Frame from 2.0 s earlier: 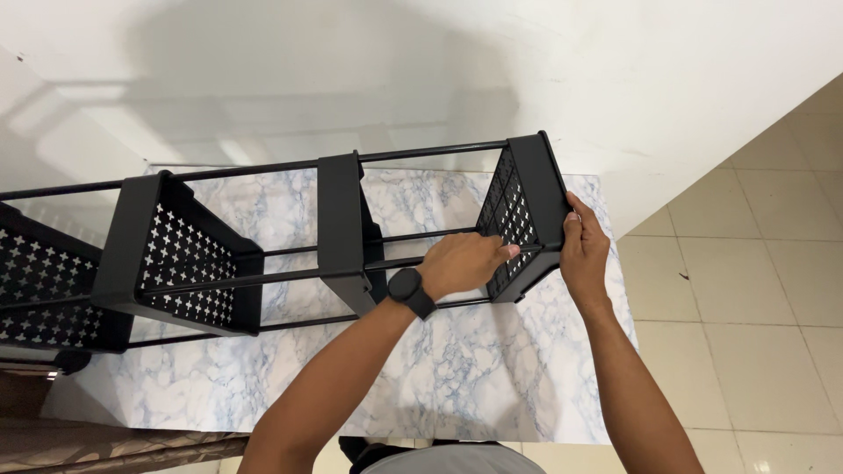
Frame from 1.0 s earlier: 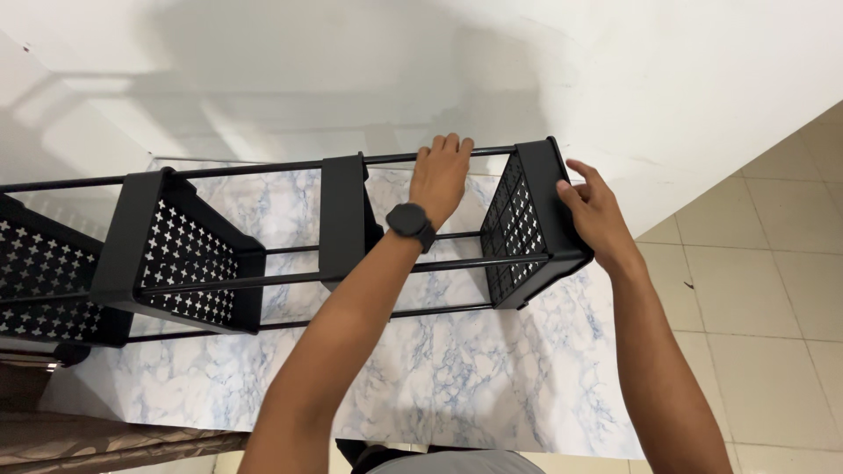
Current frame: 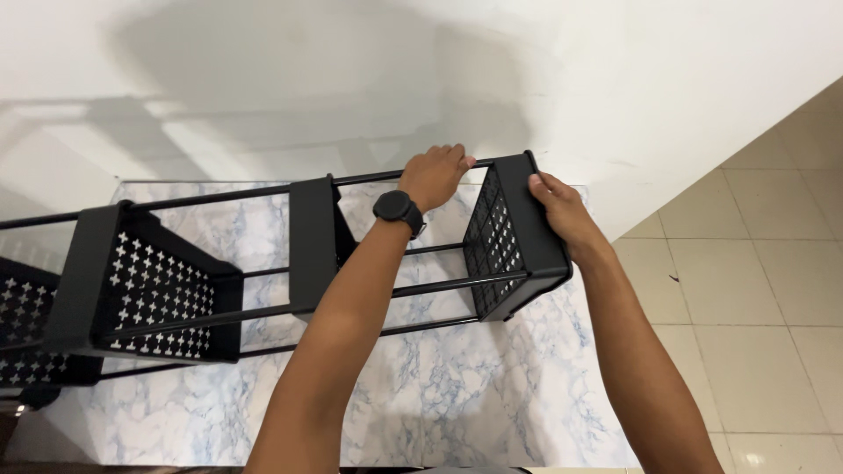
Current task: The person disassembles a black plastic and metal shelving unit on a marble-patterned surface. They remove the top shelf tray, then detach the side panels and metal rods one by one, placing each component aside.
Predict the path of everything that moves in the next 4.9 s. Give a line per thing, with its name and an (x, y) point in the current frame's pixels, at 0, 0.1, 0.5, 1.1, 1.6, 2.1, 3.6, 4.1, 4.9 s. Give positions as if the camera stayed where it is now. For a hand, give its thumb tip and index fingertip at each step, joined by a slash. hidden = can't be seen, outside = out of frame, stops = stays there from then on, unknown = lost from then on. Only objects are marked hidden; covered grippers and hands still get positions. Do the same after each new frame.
black wheeled shelving rack: (261, 274) (260, 274) (272, 280) (273, 279) (271, 268) (277, 294) (277, 281) (279, 277) (282, 276)
black perforated shelf tray: (516, 237) (516, 236) (524, 236) (530, 230) (532, 219) (503, 249) (495, 241) stops
left hand: (473, 158)/(460, 160) (466, 169)/(460, 157) (329, 267)/(333, 262) (213, 355)/(159, 359) (194, 342)/(153, 335) (199, 308)/(177, 311) (385, 293)/(381, 278) (490, 327)/(472, 316) (488, 323)/(472, 316)
right hand: (532, 178)/(522, 175) (548, 181)/(530, 177) (540, 278)/(537, 272) (496, 315)/(514, 301) (520, 311)/(538, 305) (550, 290)/(550, 289) (536, 280)/(535, 277) stops

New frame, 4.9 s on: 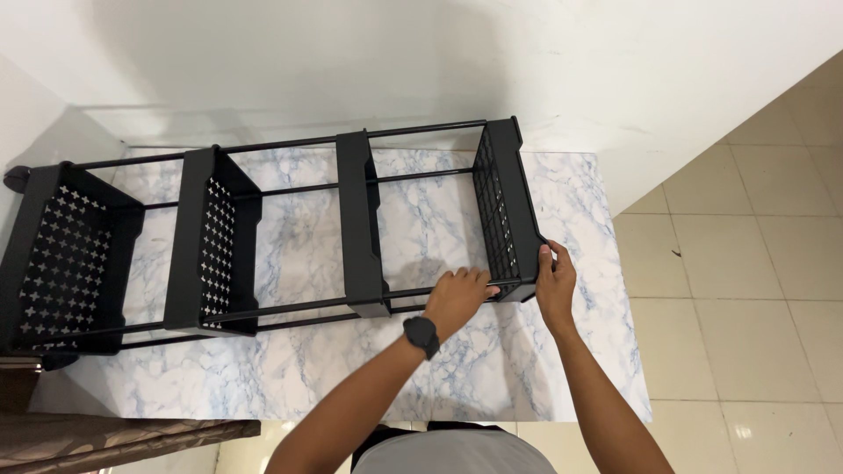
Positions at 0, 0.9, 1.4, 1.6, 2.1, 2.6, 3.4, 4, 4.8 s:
left hand: (497, 289)/(480, 283) (503, 284)/(476, 294) (500, 291)/(476, 285) (500, 293)/(485, 281) (513, 291)/(494, 286) (514, 285)/(495, 289) (514, 285)/(495, 288) (509, 288)/(495, 281) (302, 336)/(294, 332)
right hand: (545, 247)/(543, 245) (544, 246)/(540, 239) (544, 246)/(540, 240) (546, 246)/(543, 239) (544, 247)/(542, 240) (545, 247)/(539, 239) (548, 244)/(541, 237) (551, 250)/(546, 245) (500, 316)/(525, 304)

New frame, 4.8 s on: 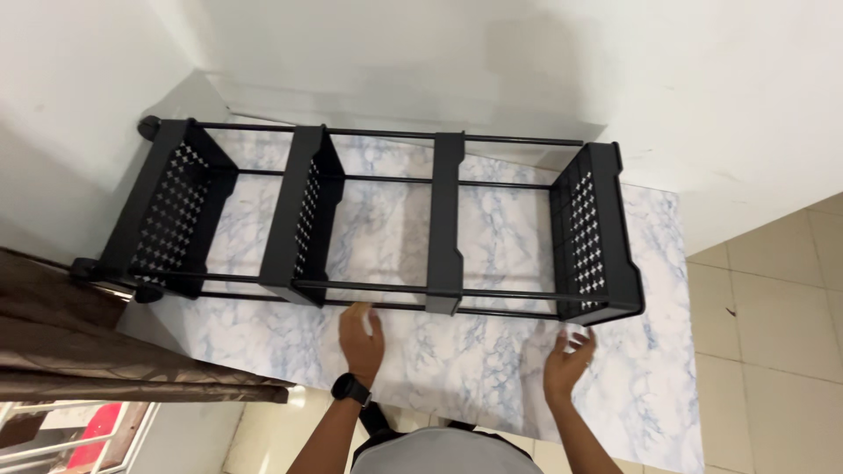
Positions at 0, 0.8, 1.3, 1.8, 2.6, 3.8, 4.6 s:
black wheeled shelving rack: (375, 221) (370, 215) (367, 223) (364, 229) (357, 208) (395, 215) (398, 223)
black perforated shelf tray: (595, 234) (595, 234) (629, 239) (649, 247) (626, 230) (630, 233) (612, 231)
left hand: (373, 309)/(367, 302) (324, 292)/(283, 285) (313, 285)/(271, 278) (299, 240)/(253, 222) (283, 180)/(248, 159) (618, 272)/(620, 241) (627, 277)/(605, 268)
right hand: (561, 332)/(589, 326) (456, 303)/(461, 308) (478, 298)/(482, 305) (503, 258)/(517, 233) (475, 196)/(476, 182) (704, 248)/(705, 238) (683, 249)/(683, 231)

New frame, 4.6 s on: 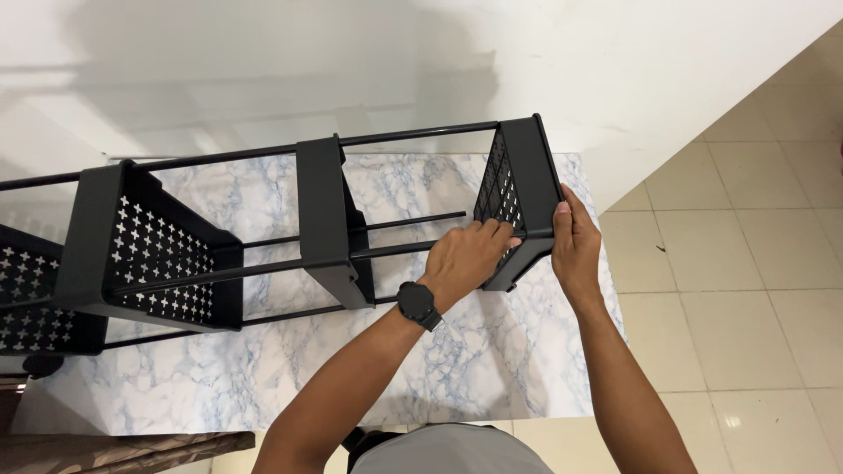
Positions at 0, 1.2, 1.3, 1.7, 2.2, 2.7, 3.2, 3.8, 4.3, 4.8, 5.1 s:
right hand: (563, 204)/(561, 187) (562, 202)/(557, 184) (560, 202)/(555, 185) (559, 201)/(551, 184) (559, 201)/(553, 184) (559, 202)/(554, 183) (558, 202)/(553, 184) (557, 202)/(551, 183) (560, 202)/(554, 183) (560, 202)/(554, 184) (522, 238)/(550, 210)

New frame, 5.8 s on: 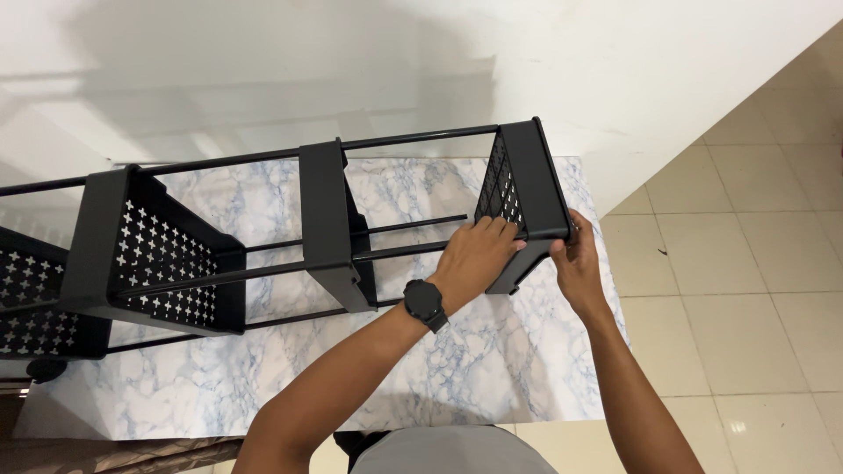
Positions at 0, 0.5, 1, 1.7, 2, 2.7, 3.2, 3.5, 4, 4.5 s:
black wheeled shelving rack: (269, 244) (263, 240) (259, 247) (251, 253) (253, 246) (252, 246) (252, 243) (251, 240) (252, 241) (252, 247)
left hand: (522, 248)/(509, 235) (516, 222)/(500, 232) (509, 233)/(500, 238) (531, 229)/(558, 196) (527, 234)/(555, 197) (524, 232)/(549, 193) (513, 255)/(511, 245) (510, 246)/(509, 239) (518, 247)/(502, 241) (524, 246)/(504, 238)
right hand: (551, 237)/(566, 209) (530, 214)/(564, 182) (524, 214)/(582, 195) (523, 265)/(503, 265) (521, 243)/(502, 242) (514, 249)/(492, 249) (513, 246)/(579, 230) (514, 256)/(576, 228) (531, 255)/(564, 228) (541, 244)/(549, 236)

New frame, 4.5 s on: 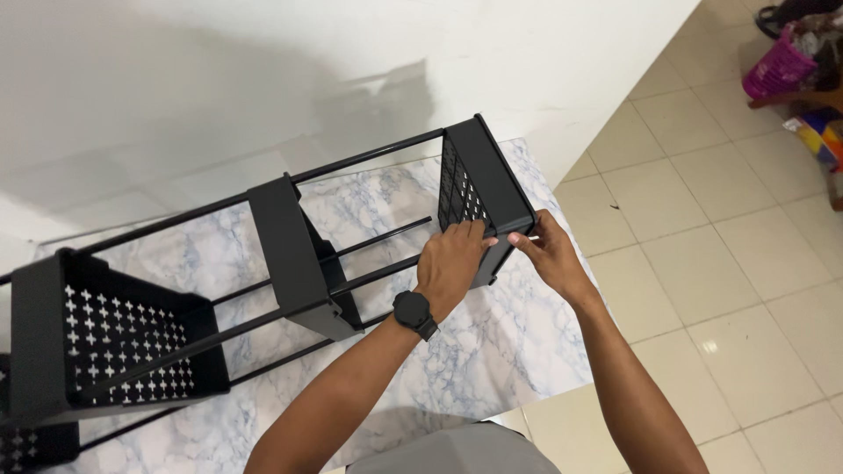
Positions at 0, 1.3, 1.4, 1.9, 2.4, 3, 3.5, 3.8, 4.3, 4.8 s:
black perforated shelf tray: (482, 194) (505, 193) (506, 194) (525, 199) (527, 217) (521, 234) (517, 242) (521, 244) (507, 253) (507, 253)
left hand: (496, 241)/(476, 237) (503, 244)/(470, 243) (506, 244)/(471, 243) (486, 228)/(489, 211) (472, 222)/(470, 218) (467, 223)/(464, 219) (419, 253)/(417, 246) (291, 314)/(302, 312) (130, 416)/(153, 410) (159, 390)/(114, 397)
right hand: (512, 235)/(518, 225) (534, 221)/(533, 216) (538, 225)/(537, 220) (581, 200)/(569, 201) (588, 241)/(583, 236) (590, 287)/(584, 282) (592, 298)/(583, 295) (571, 284)/(570, 277) (369, 340)/(368, 305) (341, 325)/(342, 317)

